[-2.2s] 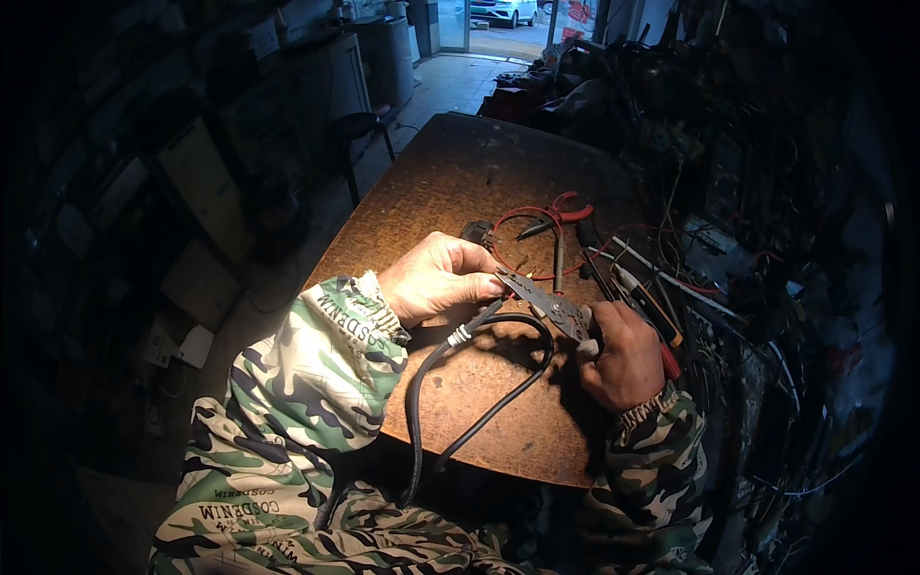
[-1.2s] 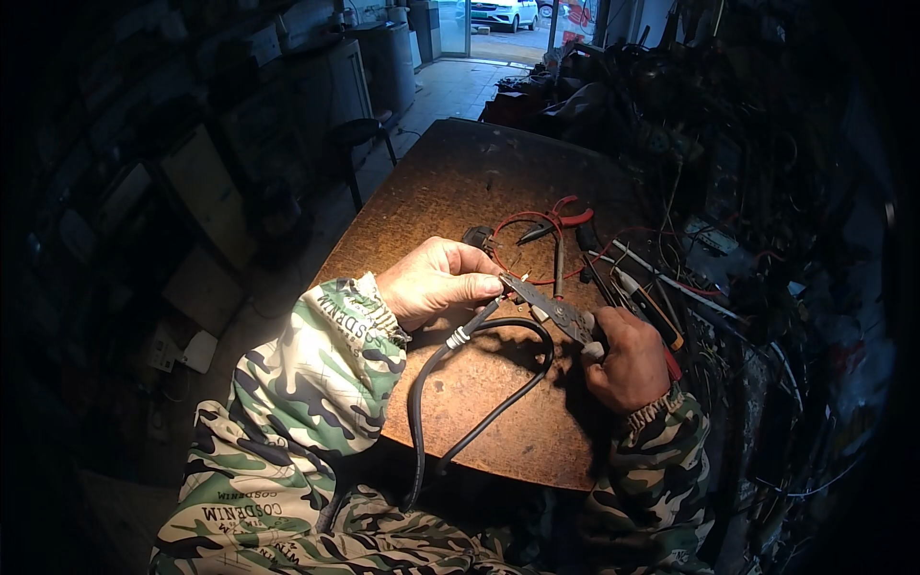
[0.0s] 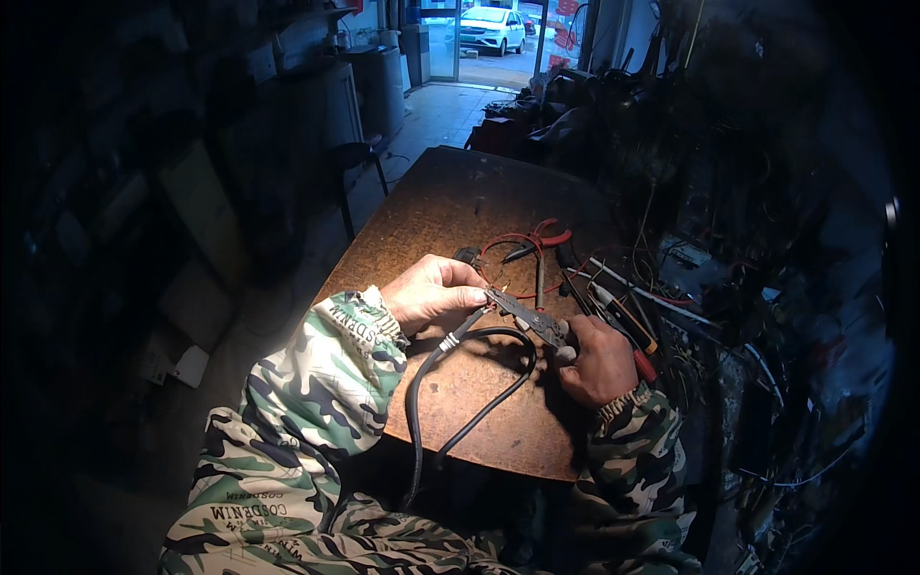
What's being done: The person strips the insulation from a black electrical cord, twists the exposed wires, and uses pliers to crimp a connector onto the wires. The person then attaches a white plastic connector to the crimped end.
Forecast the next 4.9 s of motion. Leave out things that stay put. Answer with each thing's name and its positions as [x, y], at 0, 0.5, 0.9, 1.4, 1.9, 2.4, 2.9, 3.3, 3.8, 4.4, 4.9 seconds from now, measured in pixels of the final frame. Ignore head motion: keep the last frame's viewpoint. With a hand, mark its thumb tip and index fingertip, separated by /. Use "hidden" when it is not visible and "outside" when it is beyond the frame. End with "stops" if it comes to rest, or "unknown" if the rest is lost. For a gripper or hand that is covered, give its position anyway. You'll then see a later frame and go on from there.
grey-handled wire stripper pliers: [542, 325] [616, 289] [612, 301] [612, 300] [612, 300] [612, 302] [612, 304] [621, 266] [540, 291] stops
left hand: [488, 294]/[490, 294] [490, 274]/[490, 287] [486, 276]/[485, 289] [489, 295]/[490, 289] [497, 300]/[496, 272] [493, 304]/[497, 302] [487, 280]/[492, 280] [485, 274]/[486, 270] [486, 272]/[491, 266] [486, 276]/[490, 272] [484, 275]/[493, 274]
right hand: [567, 359]/[576, 331] [612, 319]/[650, 302] [609, 319]/[649, 302] [567, 295]/[569, 282] [527, 307]/[524, 297] [561, 302]/[576, 274] [609, 336]/[648, 300] [620, 300]/[630, 264] [567, 337]/[578, 282] [568, 335]/[573, 284] [563, 338]/[570, 291]

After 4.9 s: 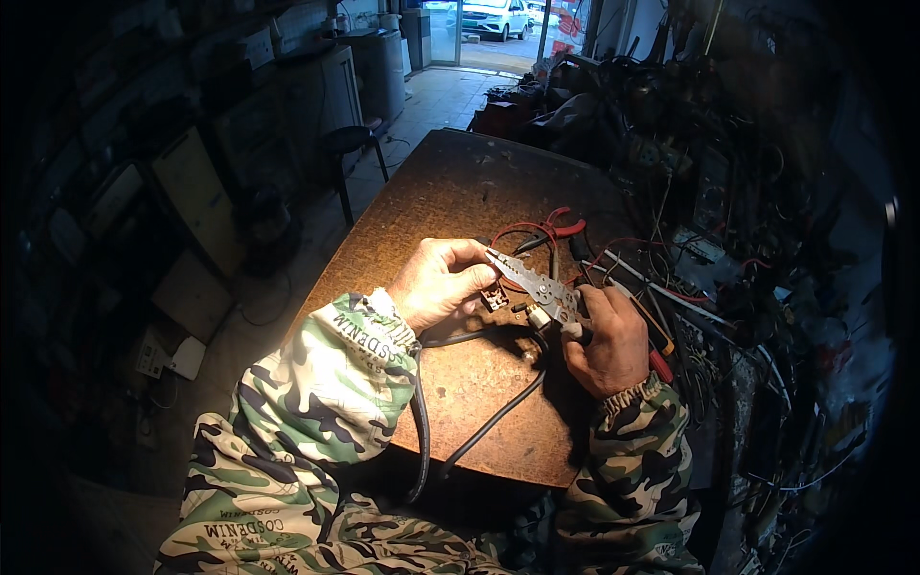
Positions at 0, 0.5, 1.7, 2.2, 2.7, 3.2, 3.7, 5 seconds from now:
grey-handled wire stripper pliers: [552, 295] [551, 299] [617, 273] [603, 274] [558, 281] [586, 279] stops
left hand: [493, 271]/[502, 269] [503, 277]/[509, 278] [507, 283]/[512, 283] [511, 283]/[515, 280] [496, 286]/[498, 281] [494, 282]/[495, 275] [499, 294]/[496, 285] [508, 318]/[513, 303]
right hand: [575, 337]/[584, 288] [575, 334]/[580, 297] [622, 313]/[650, 285] [617, 314]/[638, 288] [564, 313]/[568, 291] [590, 309]/[622, 272] [540, 320]/[556, 308] [524, 323]/[530, 300]

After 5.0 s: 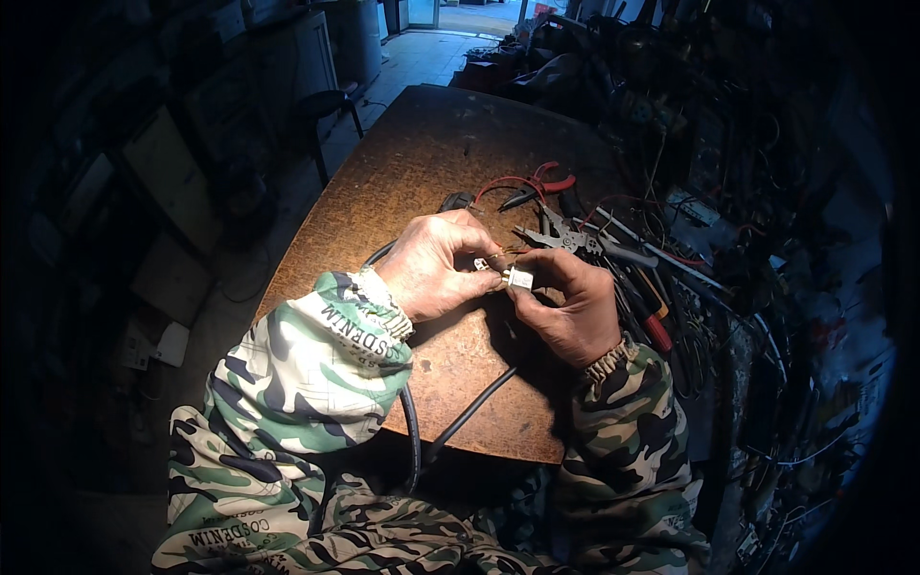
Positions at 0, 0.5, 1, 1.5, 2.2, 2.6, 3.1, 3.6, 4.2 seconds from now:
black electrical cord with plug: [408, 404] [409, 403] [408, 403] [408, 404] [408, 406] [395, 407] [369, 353] [445, 271] [452, 282]
white plastic connector: [520, 279] [524, 272] [528, 269] hidden hidden hidden [543, 287] stops
small metal crimp terminal: [506, 276] [507, 270] [509, 269] [506, 269] [514, 268] [525, 272] hidden hidden hidden
left hand: [496, 282]/[500, 266] [497, 280]/[500, 262] [493, 274]/[495, 261] [491, 271]/[492, 259] [495, 275]/[496, 262] [481, 261]/[480, 257] [449, 212]/[449, 209] [442, 202]/[443, 196] [451, 227]/[453, 215]
right hand: [514, 287]/[520, 262] [514, 286]/[518, 259] [520, 284]/[520, 255] [532, 279]/[540, 250] [524, 275]/[518, 264] [542, 279]/[541, 271] unknown

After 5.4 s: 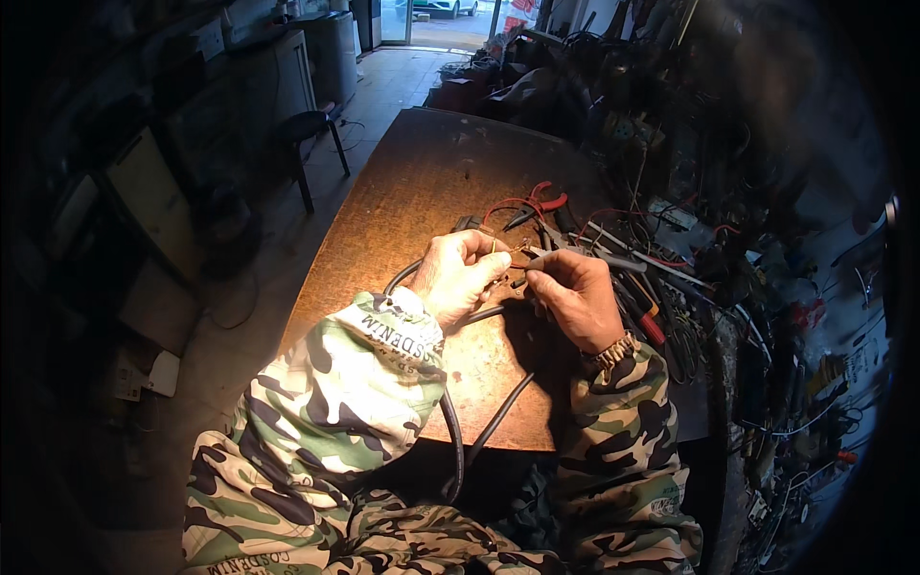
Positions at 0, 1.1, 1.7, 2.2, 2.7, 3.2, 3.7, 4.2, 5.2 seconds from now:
black electrical cord with plug: [450, 414] [577, 516] outside outside outside outside outside outside [505, 379]
left hand: [507, 257]/[502, 256] [524, 368]/[562, 358] [499, 362]/[507, 359] [483, 344]/[495, 338] [487, 344]/[500, 337] [488, 343]/[501, 332] [492, 345]/[505, 333] [483, 346]/[498, 331] [506, 250]/[502, 245]
right hand: [529, 274]/[527, 275] [791, 508]/[789, 490] unknown

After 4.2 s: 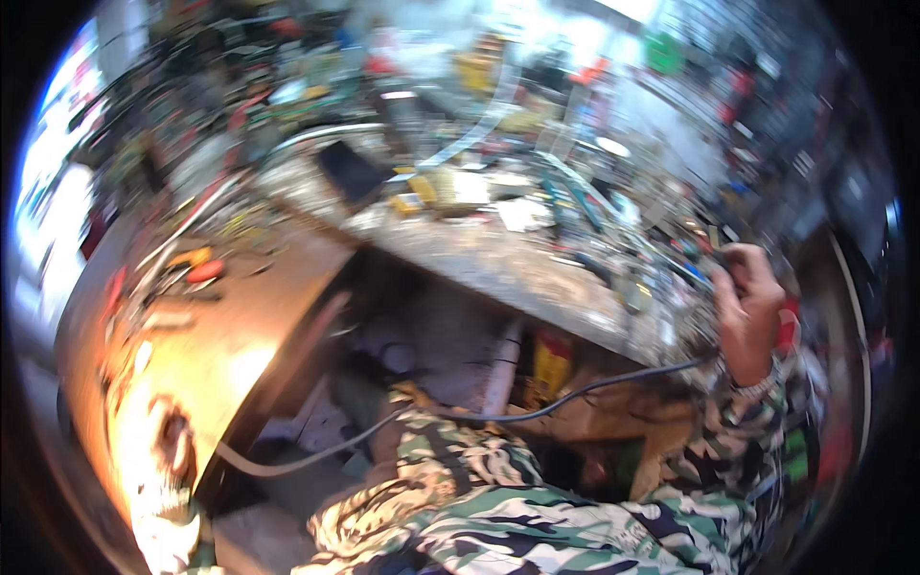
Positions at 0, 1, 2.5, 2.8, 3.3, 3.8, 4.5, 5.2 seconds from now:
black electrical cord with plug: [467, 417] [184, 421] [181, 432] [179, 432] [182, 433] [182, 435] [188, 434] [195, 436]
small metal crimp terminal: hidden hidden [126, 350] [128, 350] [132, 355] [134, 357] [134, 358] [138, 367]
left hand: [168, 417]/[158, 402] [115, 362]/[118, 358] [133, 374]/[136, 363] [132, 374]/[135, 366] [137, 377]/[138, 371] [136, 378]/[132, 370] [138, 377]/[137, 371] [145, 381]/[150, 377]
right hand: [720, 264]/[726, 246] [127, 393]/[124, 375] [128, 345]/[128, 345] [128, 339]/[132, 344] [130, 344]/[133, 349] [132, 345]/[134, 352] [133, 347]/[136, 356] [134, 355]/[140, 363]

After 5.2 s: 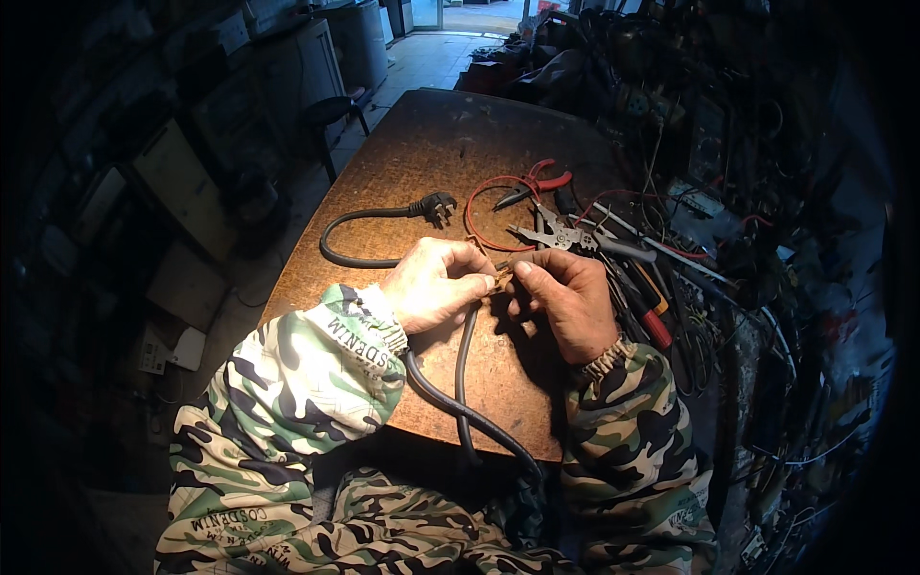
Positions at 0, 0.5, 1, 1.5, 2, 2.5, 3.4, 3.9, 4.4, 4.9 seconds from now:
right hand: [520, 265]/[509, 270] [518, 267]/[508, 275] [511, 279]/[502, 269] [512, 279]/[503, 271] [507, 287]/[504, 271] [508, 283]/[503, 276] [519, 267]/[504, 274] [513, 287]/[517, 259] [507, 284]/[512, 286] [511, 294]/[513, 258]

